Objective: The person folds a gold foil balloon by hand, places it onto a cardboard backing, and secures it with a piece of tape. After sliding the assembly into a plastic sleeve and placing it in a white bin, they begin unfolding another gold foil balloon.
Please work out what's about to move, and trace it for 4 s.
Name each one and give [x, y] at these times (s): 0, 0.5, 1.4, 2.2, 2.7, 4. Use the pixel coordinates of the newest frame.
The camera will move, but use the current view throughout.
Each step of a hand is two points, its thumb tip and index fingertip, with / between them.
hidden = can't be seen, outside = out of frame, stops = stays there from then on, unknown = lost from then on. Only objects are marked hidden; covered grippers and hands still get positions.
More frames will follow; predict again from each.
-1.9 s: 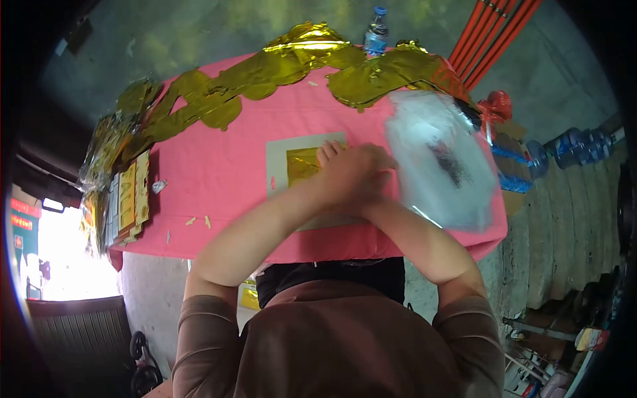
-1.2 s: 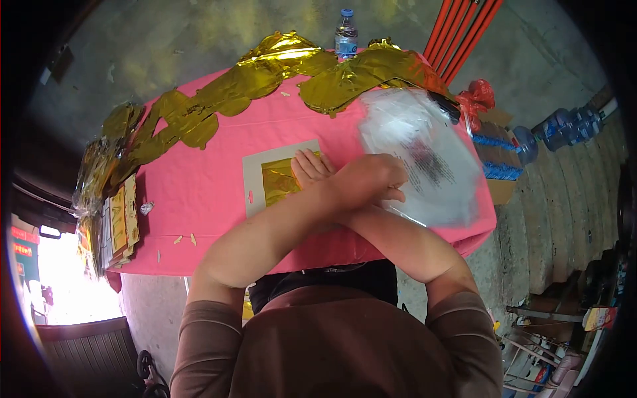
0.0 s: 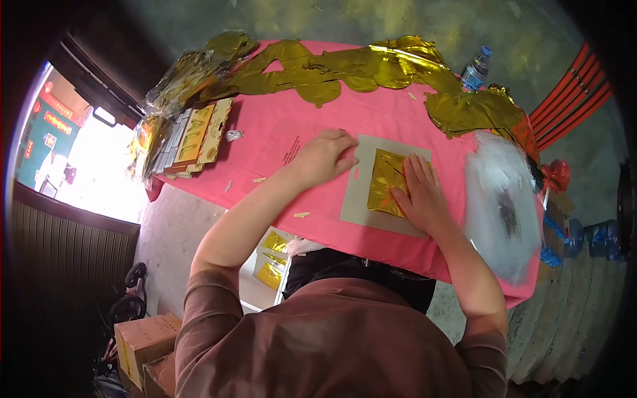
clear plastic sleeve with warning text: [304, 162] [301, 162] [290, 163] [291, 165] [294, 164] [311, 176]
left hand: [350, 162]/[351, 147] [361, 143]/[352, 138] [335, 145]/[325, 143] [331, 151]/[323, 146] [331, 150]/[324, 148] [352, 177]/[342, 173]

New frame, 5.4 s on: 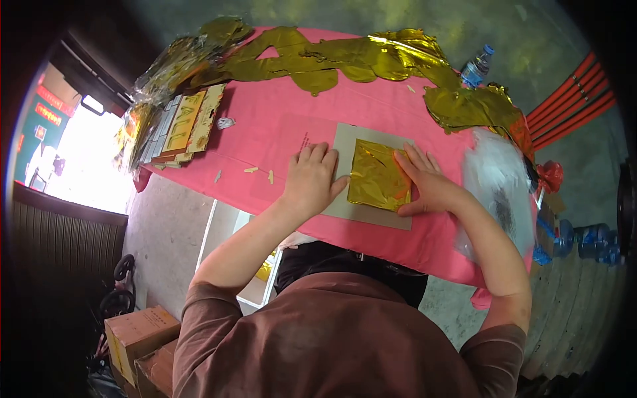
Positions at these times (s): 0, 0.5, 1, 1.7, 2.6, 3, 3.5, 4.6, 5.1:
left hand: [342, 179]/[333, 153] [352, 189]/[355, 161] [348, 196]/[350, 166] [343, 166]/[342, 146] [339, 170]/[338, 163] [345, 170]/[340, 161] [348, 171]/[339, 165] [339, 169]/[335, 160] [340, 167]/[337, 154]

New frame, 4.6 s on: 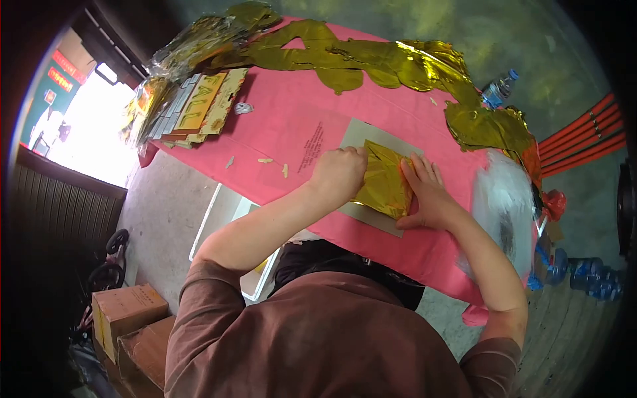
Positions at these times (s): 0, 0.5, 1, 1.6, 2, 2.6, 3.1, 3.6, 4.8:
folded gold foil balloon: hidden hidden [346, 162] [352, 168] [357, 171] [371, 173] [370, 174] [368, 172] [356, 170]
cardboard backing card: hidden hidden [337, 160] [344, 166] [350, 167] [365, 167] [365, 168] [360, 167] [352, 164]
clear plastic sleeve with warning text: [324, 159] [324, 157] [326, 156] [335, 162] [339, 162] [359, 163] [360, 165] [358, 165] [352, 164]
thin white plastic straw: hidden hidden hidden hidden hidden hidden [446, 177] [412, 173] hidden
left hand: [356, 172]/[353, 162] [357, 169]/[356, 156] [362, 166]/[360, 157] [374, 174]/[372, 167] [370, 173]/[366, 164] [384, 177]/[380, 170] [385, 177]/[379, 171] [383, 178]/[379, 171] [374, 184]/[373, 177]

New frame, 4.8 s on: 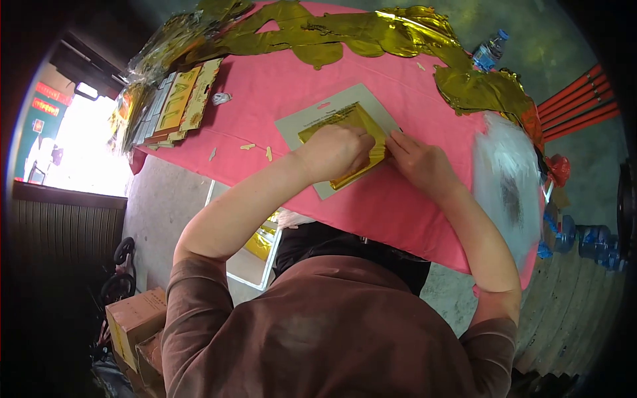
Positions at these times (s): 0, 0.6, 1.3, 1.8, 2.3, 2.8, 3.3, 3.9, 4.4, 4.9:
folded gold foil balloon: [342, 145] [348, 146] [351, 147] [351, 149] [348, 143] [335, 140] [328, 135] stops
cardboard backing card: [337, 139] [347, 141] [349, 142] [346, 138] [341, 133] [336, 131] [326, 131] stops
clear plastic sleeve with warning text: [337, 139] [344, 141] [348, 142] [346, 138] [340, 132] [336, 130] [335, 130] [329, 130] [322, 134] [322, 134]
thin white plastic straw: hidden [387, 143] [382, 143] [382, 143] [382, 143] [382, 143] [382, 143] [382, 143] [382, 143] [364, 138]
left hand: [363, 158]/[362, 151] [317, 155]/[321, 119] [330, 123]/[331, 94] [378, 132]/[387, 108] [380, 137]/[387, 111] [372, 141]/[385, 114] [365, 201]/[373, 172] [369, 212]/[370, 170] stops
right hand: [395, 158]/[391, 141] [387, 183]/[390, 159] [386, 191]/[384, 169] [382, 194]/[382, 166] [376, 192]/[374, 160] [406, 164]/[408, 148] [397, 153]/[403, 150] [399, 150]/[398, 151] [398, 147]/[400, 149] [384, 146]/[390, 146]

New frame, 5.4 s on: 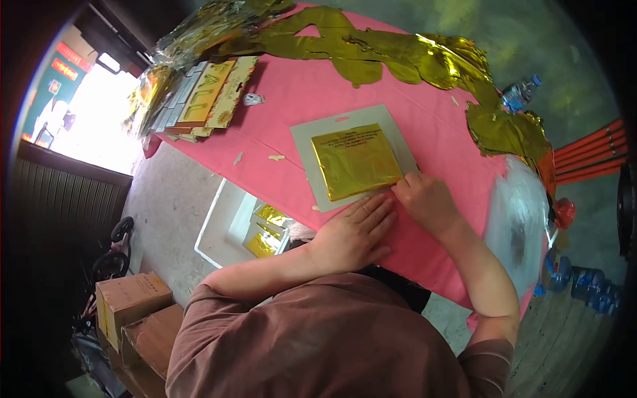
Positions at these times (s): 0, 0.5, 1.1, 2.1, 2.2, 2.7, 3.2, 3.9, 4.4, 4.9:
folded gold foil balloon: [356, 162] [356, 162] [356, 162] [356, 162] [356, 162] [367, 163] [386, 166] [374, 196] [371, 199] [369, 199]
cardboard backing card: [354, 156] [354, 156] [354, 156] [354, 156] [354, 156] [366, 157] [386, 159] [376, 188] [373, 191] [370, 191]
clear plastic sleeve with warning text: [354, 157] [349, 154] [359, 157] [363, 158] [362, 158] [365, 160] [391, 165] [380, 192] [376, 194] [372, 193]
thin adhesive liner strip: hidden hidden hidden [365, 195] [364, 192] [396, 201] [457, 231] hidden hidden hidden
left hand: [385, 249]/[395, 212] [384, 251]/[395, 212] [365, 175]/[376, 149] [362, 184]/[376, 161] [360, 186]/[374, 165] [361, 189]/[376, 167] [369, 189]/[392, 176] [345, 254]/[365, 229] [338, 229]/[340, 225] [327, 218]/[317, 208]
right hand: [400, 191]/[406, 193] [400, 188]/[402, 188] [409, 201]/[412, 195] [374, 213]/[375, 204] [374, 213]/[374, 204] [403, 236]/[404, 228] [461, 233]/[467, 228] [434, 260]/[434, 242] [426, 237]/[429, 233] [421, 229]/[428, 229]

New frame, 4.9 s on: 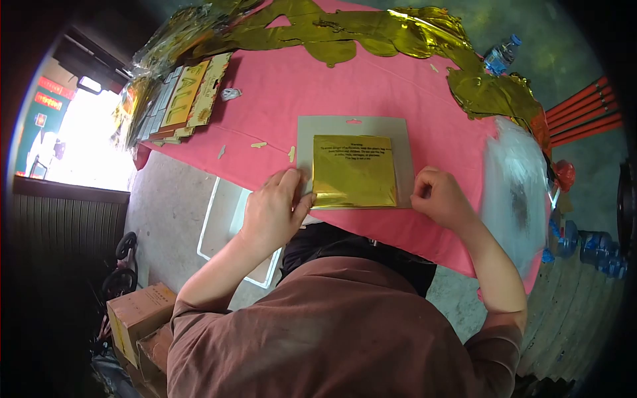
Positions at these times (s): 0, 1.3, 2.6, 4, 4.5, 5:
folded gold foil balloon: [354, 172] [377, 136] [210, 236] [244, 244] hidden hidden
cardboard backing card: [354, 164] [382, 128] [208, 234] [243, 241] hidden hidden
clear plastic sleeve with warning text: [354, 164] [381, 129] [208, 234] [243, 241] hidden hidden
left hand: [314, 197]/[302, 188] [317, 146]/[314, 140] [204, 248]/[210, 242] [295, 84]/[292, 80] [323, 69]/[321, 69] [317, 58]/[318, 58]
right hand: [414, 198]/[421, 197] [415, 150]/[414, 142] [397, 162]/[392, 162] [397, 156]/[393, 156] [395, 158]/[390, 157] [382, 157]/[379, 157]

